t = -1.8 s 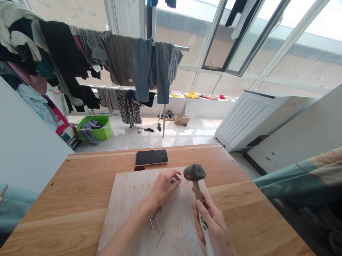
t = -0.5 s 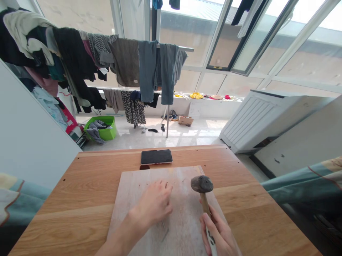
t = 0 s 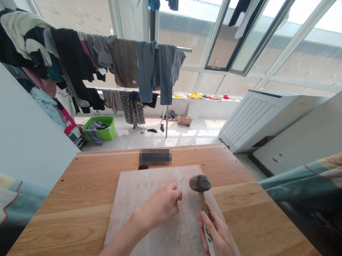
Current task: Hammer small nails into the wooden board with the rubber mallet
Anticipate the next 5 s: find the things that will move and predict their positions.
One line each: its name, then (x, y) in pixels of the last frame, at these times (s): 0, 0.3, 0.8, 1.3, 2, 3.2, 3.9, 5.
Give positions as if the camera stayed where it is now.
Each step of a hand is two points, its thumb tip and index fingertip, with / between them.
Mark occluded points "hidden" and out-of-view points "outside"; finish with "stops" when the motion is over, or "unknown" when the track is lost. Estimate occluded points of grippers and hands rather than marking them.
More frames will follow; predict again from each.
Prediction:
rubber mallet with wooden handle: (203, 200) (203, 200) (203, 200) (191, 193) (191, 198) hidden (182, 195) hidden
small silver nail: (178, 197) (171, 176) (174, 179) stops
small silver nail: hidden (166, 210) (166, 210) (166, 210) (166, 210) (166, 178) (167, 179) (166, 182)
left hand: (171, 202)/(180, 204) (170, 178)/(174, 179) (172, 181)/(177, 181) (173, 181)/(177, 180) (170, 188)/(174, 179) (164, 180)/(168, 180) (165, 181)/(170, 175) (160, 206)/(164, 209)
right hand: (200, 210)/(194, 203) (200, 209)/(195, 204) (200, 209)/(195, 203) (190, 200)/(184, 194) (190, 209)/(185, 201) unknown

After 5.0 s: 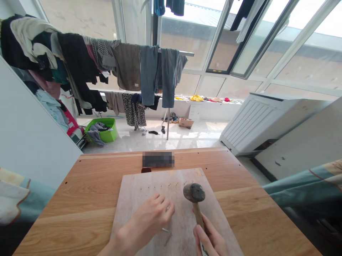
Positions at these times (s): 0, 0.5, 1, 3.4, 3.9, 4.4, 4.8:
small silver nail: (165, 230) (165, 230) (165, 230) (154, 184) stops
left hand: (164, 210)/(169, 213) (161, 186)/(163, 187) (160, 187)/(162, 188) (149, 187)/(157, 186) (157, 187)/(160, 181) stops

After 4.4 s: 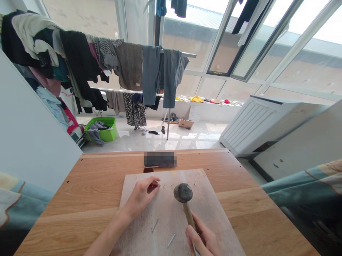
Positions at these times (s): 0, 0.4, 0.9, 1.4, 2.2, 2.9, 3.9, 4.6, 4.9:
rubber mallet with wooden handle: hidden (171, 200) (168, 201) (194, 201) (192, 206) (178, 201) (161, 204) (185, 207) (180, 206)
small silver nail: (171, 240) (171, 240) (171, 240) (159, 213) (147, 185) (148, 186) (149, 186) (152, 188) (152, 188)
small silver nail: (155, 225) (155, 225) (155, 225) (155, 225) (155, 225) (155, 225) (155, 225) (152, 208) (151, 201)
left hand: (157, 187)/(161, 183) (157, 187)/(161, 182) (158, 187)/(161, 181) (169, 230)/(177, 219) (148, 183)/(151, 184) (148, 186)/(151, 187) (150, 187)/(154, 181) (157, 236)/(162, 231) (144, 200)/(150, 202)

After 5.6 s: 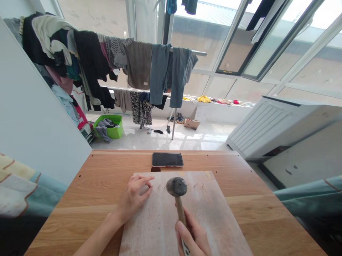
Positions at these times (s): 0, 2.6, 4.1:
rubber mallet with wooden handle: (179, 204) (209, 231) (209, 231)
small silver nail: (151, 185) (158, 192) hidden
left hand: (149, 187)/(154, 179) (141, 219)/(142, 210) (173, 188)/(176, 188)
right hand: (179, 220)/(177, 207) (249, 216)/(240, 208) (181, 189)/(181, 187)

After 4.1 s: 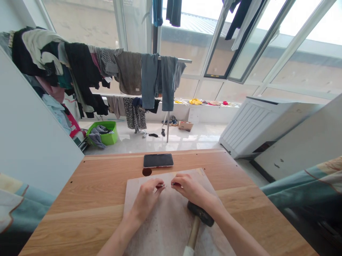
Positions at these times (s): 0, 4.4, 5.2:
rubber mallet with wooden handle: (196, 224) (219, 220) (225, 218)
left hand: (163, 187)/(165, 186) (170, 197)/(178, 198) (199, 189)/(204, 190)
right hand: (170, 187)/(170, 185) (221, 238)/(217, 230) (227, 232)/(222, 223)

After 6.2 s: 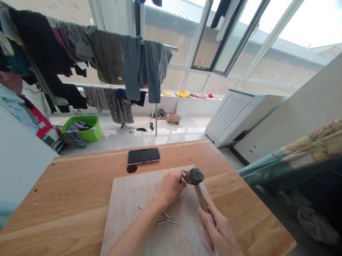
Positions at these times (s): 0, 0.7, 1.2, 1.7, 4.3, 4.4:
rubber mallet with wooden handle: (200, 195) (205, 200) (205, 199) (206, 198) (197, 204) (192, 199)
left hand: (185, 182)/(191, 176) (173, 204)/(179, 201) (177, 182)/(182, 182) (179, 183)/(184, 174) (170, 184)/(173, 184) (170, 184)/(174, 180)
right hand: (198, 208)/(195, 199) (203, 211)/(200, 206) (203, 212)/(199, 204) (203, 212)/(199, 203) (197, 221)/(193, 208) (193, 214)/(188, 203)

